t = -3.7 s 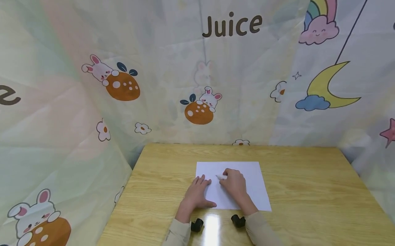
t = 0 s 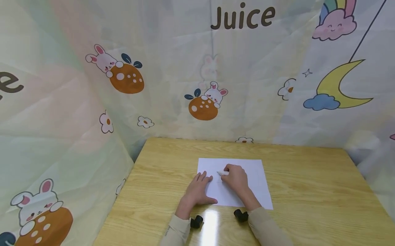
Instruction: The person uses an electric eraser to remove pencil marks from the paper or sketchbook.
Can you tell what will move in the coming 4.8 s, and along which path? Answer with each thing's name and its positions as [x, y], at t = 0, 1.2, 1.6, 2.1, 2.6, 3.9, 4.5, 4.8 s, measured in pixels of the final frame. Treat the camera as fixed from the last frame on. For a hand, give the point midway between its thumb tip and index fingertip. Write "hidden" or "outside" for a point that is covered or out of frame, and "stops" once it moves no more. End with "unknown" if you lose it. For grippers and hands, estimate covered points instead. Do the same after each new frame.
white electric eraser: [224, 173] [254, 189] [257, 195] [254, 195] [253, 196] [251, 194] stops
right hand: [225, 175] [254, 191] [257, 198] [255, 198] [253, 199] [253, 196] stops

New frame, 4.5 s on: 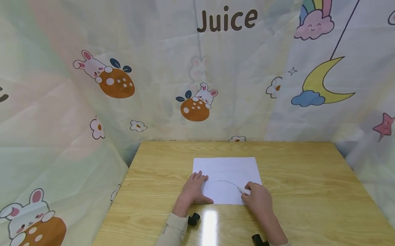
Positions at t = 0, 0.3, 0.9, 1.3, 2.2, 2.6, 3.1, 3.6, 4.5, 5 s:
white electric eraser: [245, 191] [244, 190] [244, 188] [244, 190] [244, 189] [243, 190] [241, 186] [244, 189] [241, 187] [238, 188]

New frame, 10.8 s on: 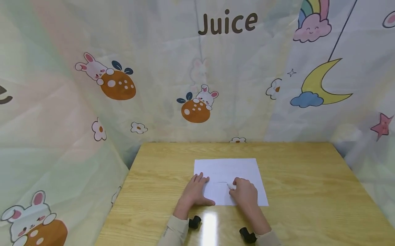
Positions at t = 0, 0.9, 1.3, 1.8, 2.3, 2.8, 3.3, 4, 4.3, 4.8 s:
white electric eraser: [233, 187] [231, 183] [232, 183] [231, 183] [232, 185] [229, 182] [231, 183] [230, 181] [231, 183] [228, 181]

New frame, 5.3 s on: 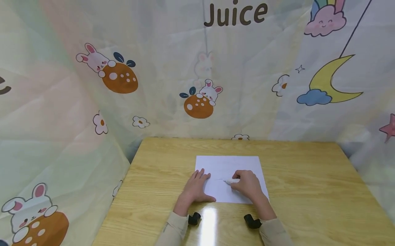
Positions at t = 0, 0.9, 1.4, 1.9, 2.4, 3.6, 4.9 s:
white electric eraser: [232, 181] [229, 183] [226, 179] [226, 180] [224, 179] [225, 180] [223, 183]
right hand: [234, 183] [230, 184] [228, 183] [227, 182] [228, 182] [226, 182] [224, 184]

